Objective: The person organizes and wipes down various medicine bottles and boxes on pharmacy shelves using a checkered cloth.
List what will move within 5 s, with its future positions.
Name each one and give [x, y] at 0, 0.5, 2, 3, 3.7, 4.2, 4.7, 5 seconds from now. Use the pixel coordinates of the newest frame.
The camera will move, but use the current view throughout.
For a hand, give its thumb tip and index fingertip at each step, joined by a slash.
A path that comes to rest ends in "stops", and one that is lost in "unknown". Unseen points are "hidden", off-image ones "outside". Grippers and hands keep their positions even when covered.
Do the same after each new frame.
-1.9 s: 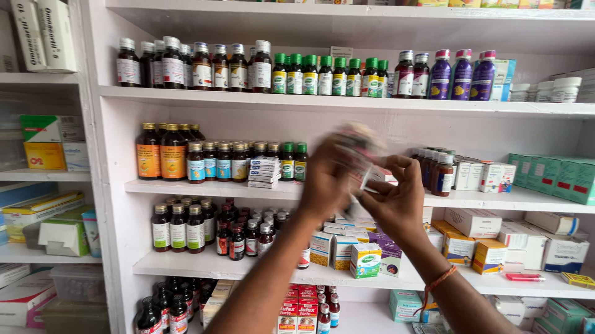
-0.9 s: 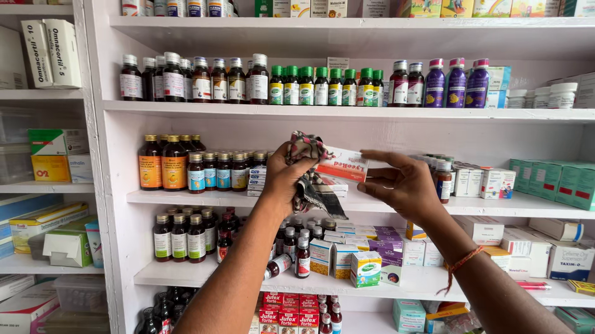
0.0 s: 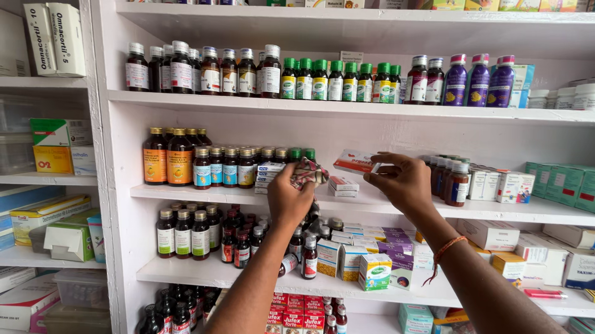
checkered cloth: [308, 174] [308, 175] [311, 175] [311, 176] [312, 177] [308, 174] [388, 196] [311, 186]
red and white medicine box: [358, 162] [350, 164] [343, 183] [339, 181] [343, 185] stops
red and white medicine box: hidden hidden [399, 184] [399, 184] [397, 182] [396, 181] [400, 212] [348, 185]
left hand: [310, 177]/[305, 164] [308, 179]/[300, 177] [309, 184]/[301, 182] [310, 185]/[301, 183] [311, 186]/[302, 184] [314, 168]/[311, 154] [384, 210]/[386, 185] [306, 170]/[321, 164]
right hand: [367, 175]/[374, 156] [364, 161]/[370, 151] [339, 185]/[343, 176] [332, 187]/[342, 178] [362, 179]/[373, 171] [395, 194]/[416, 168] [377, 225]/[390, 194] [370, 211]/[375, 192]

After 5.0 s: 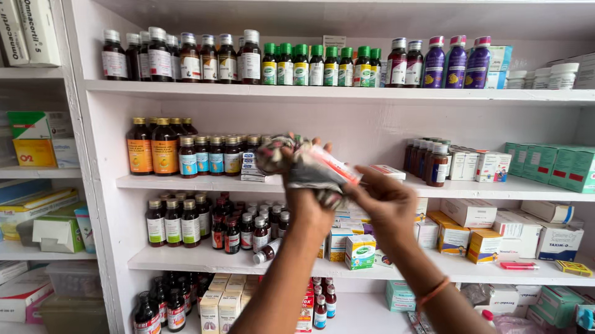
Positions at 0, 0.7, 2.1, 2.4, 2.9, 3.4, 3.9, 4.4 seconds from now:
checkered cloth: [297, 167] [304, 136] [306, 167] [307, 169] [318, 144] [373, 163] [287, 166] [289, 167]
red and white medicine box: [389, 173] [389, 173] [389, 173] [385, 174] [371, 169] [384, 177] [347, 145] [329, 149]
left hand: [292, 152]/[307, 145] [320, 143]/[316, 124] [293, 176]/[291, 159] [297, 175]/[292, 158] [319, 148]/[310, 127] [374, 177]/[372, 168] [285, 161]/[285, 168] [284, 167]/[280, 166]
right hand: [354, 189]/[358, 171] [361, 164]/[349, 170] [322, 153]/[344, 143] [374, 175]/[397, 163] [369, 184]/[388, 149] [353, 195]/[382, 160] [346, 151]/[364, 144] [323, 150]/[343, 145]

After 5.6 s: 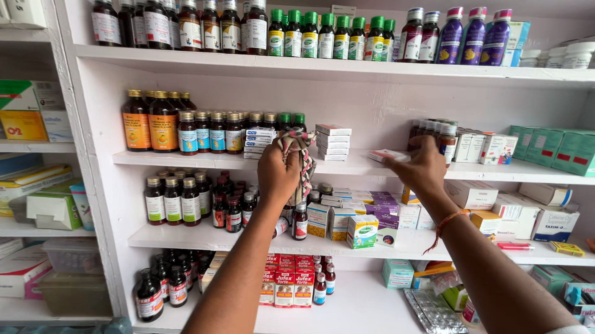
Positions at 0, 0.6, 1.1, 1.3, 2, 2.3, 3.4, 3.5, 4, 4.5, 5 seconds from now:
checkered cloth: [298, 158] [399, 156] [336, 170] [347, 169] [304, 155] [303, 156] [343, 123] [352, 121] [364, 128] [377, 136] [388, 131]
red and white medicine box: [389, 156] [406, 161] [345, 153] [356, 113] [328, 122] hidden hidden hidden hidden hidden hidden
stack of red and white medicine boxes: [333, 143] [333, 143] [333, 143] [333, 143] [333, 143] [323, 138] [402, 122] [412, 125] [387, 133] [339, 141] [355, 152]
left hand: [296, 146]/[291, 145] [385, 161]/[405, 153] [318, 144]/[333, 143] [334, 162]/[336, 157] [308, 173]/[298, 158] [308, 173]/[297, 158] [327, 107]/[323, 110] [344, 103]/[327, 102] [375, 167]/[379, 96] [338, 163]/[330, 125] [358, 166]/[349, 142]
right hand: [384, 161]/[413, 146] [388, 196]/[419, 161] [364, 181]/[367, 161] [365, 135]/[374, 122] [326, 122]/[342, 119] [320, 132]/[337, 125] [401, 142]/[434, 110] [413, 142]/[441, 113] [392, 135]/[394, 118] [368, 133]/[361, 143] [384, 128]/[372, 132]

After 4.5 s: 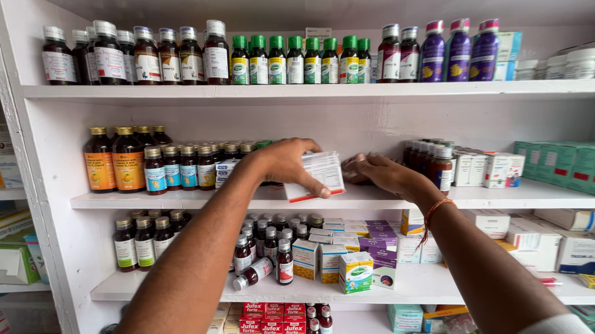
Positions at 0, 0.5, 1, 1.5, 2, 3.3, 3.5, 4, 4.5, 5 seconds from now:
checkered cloth: [358, 170] [369, 163] [376, 167] stops
stack of red and white medicine boxes: [314, 176] [341, 184] [344, 179] [346, 181] [347, 169] [321, 182] [337, 163] [332, 183] [348, 169] [354, 176]
left hand: [320, 199]/[314, 152] [348, 197]/[340, 168] [345, 199]/[340, 152] [344, 187]/[326, 148] [346, 194]/[325, 146] [303, 218]/[306, 173] [304, 162]/[264, 130] [323, 183]/[298, 116] [275, 183]/[275, 186] [297, 181]/[304, 182]
right hand: [356, 160]/[351, 170] [373, 154]/[364, 157] [348, 187]/[350, 162] [350, 192]/[355, 163] [352, 201]/[353, 151] [335, 152]/[320, 164] [356, 142]/[343, 152] [329, 198]/[314, 170] [347, 175]/[339, 157] [371, 179]/[349, 168]

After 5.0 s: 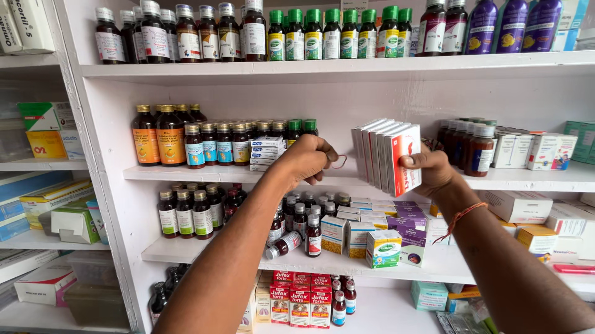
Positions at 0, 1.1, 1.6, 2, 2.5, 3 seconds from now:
stack of red and white medicine boxes: [387, 157] [380, 189] [346, 213] [336, 206] [350, 154] [343, 130]
rubber band: [338, 161] [295, 158] [335, 184] [330, 189] hidden hidden
left hand: [328, 160]/[335, 161] [284, 151]/[299, 116] [359, 233]/[336, 164] [333, 210]/[333, 170] [358, 205]/[323, 133] [350, 151]/[336, 112]
right hand: [407, 159]/[382, 148] [415, 196]/[370, 171] [347, 227]/[312, 175] [338, 228]/[317, 188] [356, 131]/[342, 146] [399, 115]/[412, 115]

